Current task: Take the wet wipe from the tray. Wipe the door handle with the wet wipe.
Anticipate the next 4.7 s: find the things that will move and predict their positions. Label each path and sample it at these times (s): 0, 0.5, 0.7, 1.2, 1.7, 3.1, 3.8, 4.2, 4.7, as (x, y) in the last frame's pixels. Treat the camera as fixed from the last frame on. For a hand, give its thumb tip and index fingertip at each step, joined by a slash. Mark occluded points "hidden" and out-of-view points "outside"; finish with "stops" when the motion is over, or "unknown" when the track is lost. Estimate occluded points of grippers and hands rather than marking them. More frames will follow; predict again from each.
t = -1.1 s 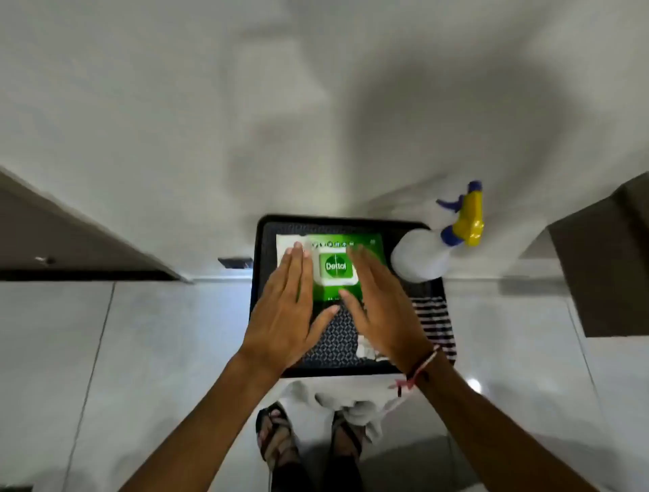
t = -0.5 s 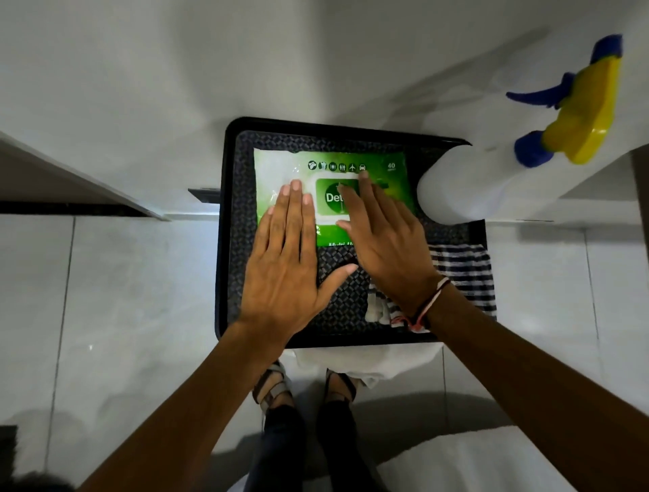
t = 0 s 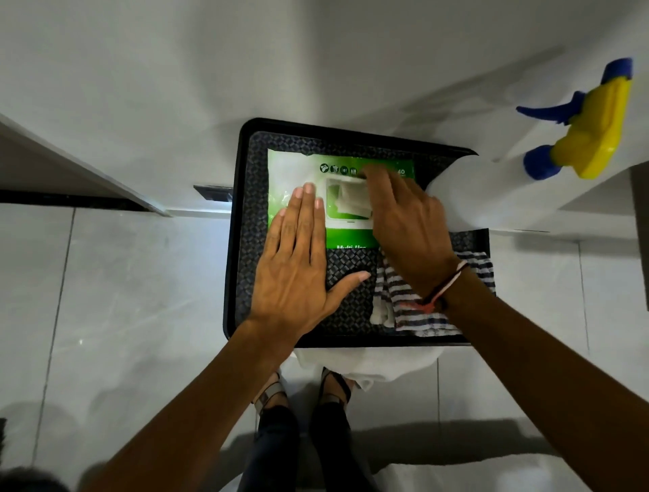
white wet wipe: (353, 198) (353, 198) (353, 198) (372, 193) hidden hidden hidden hidden hidden
right hand: (376, 181)/(373, 170) (341, 222)/(364, 183) (350, 218)/(363, 203) (375, 200)/(375, 202) unknown

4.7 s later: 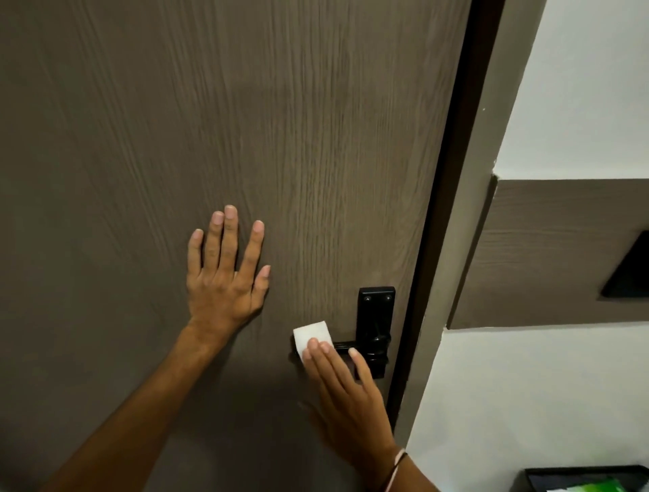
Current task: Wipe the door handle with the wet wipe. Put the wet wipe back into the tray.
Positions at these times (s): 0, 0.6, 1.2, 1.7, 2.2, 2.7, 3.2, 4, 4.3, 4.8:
white wet wipe: (312, 339) (323, 347) (334, 335) (363, 325) (390, 339) (384, 337) (364, 332) (364, 357) (410, 431) outside
left hand: (264, 261)/(250, 219) (264, 261)/(251, 219) (263, 261)/(250, 218) (259, 261)/(245, 219) (260, 262)/(248, 220) (260, 261)/(248, 220) (261, 260)/(247, 218) (261, 259)/(248, 219) (321, 320)/(307, 287) outside
right hand: (303, 408)/(312, 347) (340, 399)/(333, 337) (363, 376)/(339, 339) (362, 377)/(367, 335) (334, 391)/(379, 346) (319, 381)/(372, 343) (291, 386)/(353, 339) (289, 422)/(349, 365) (396, 442)/(404, 395) outside

